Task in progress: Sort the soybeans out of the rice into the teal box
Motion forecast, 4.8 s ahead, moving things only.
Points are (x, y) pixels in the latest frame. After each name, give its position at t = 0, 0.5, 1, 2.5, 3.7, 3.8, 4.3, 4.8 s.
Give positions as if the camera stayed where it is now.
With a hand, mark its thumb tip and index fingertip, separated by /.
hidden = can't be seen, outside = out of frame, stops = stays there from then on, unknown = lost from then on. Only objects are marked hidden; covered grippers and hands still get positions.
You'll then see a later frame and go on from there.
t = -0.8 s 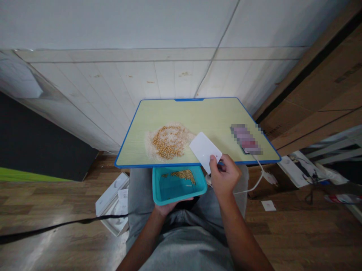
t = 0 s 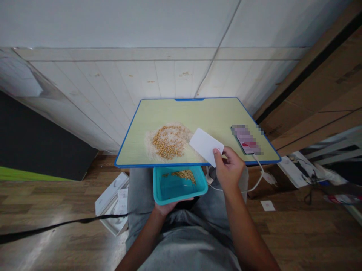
white rectangular card: (206, 147) (205, 147) (204, 149) (200, 155) (199, 158) (197, 159) (202, 152) (193, 150)
right hand: (214, 149)/(211, 153) (213, 148)/(210, 152) (212, 149)/(210, 153) (209, 155)/(207, 161) (208, 157)/(207, 165) (206, 158)/(206, 167) (210, 155)/(208, 159) (201, 148)/(201, 156)

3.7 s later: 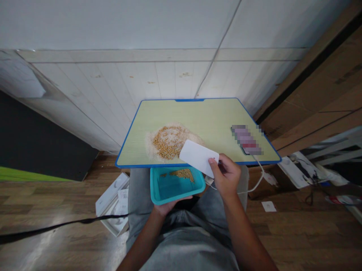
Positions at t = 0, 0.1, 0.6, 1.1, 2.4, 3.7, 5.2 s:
white rectangular card: (199, 158) (197, 160) (202, 152) (193, 150) (188, 151) (196, 159) (193, 155)
right hand: (208, 157)/(208, 165) (206, 159)/(207, 168) (210, 155)/(208, 159) (201, 149)/(201, 156) (197, 149)/(195, 154) (205, 154)/(208, 165) (200, 157)/(201, 164)

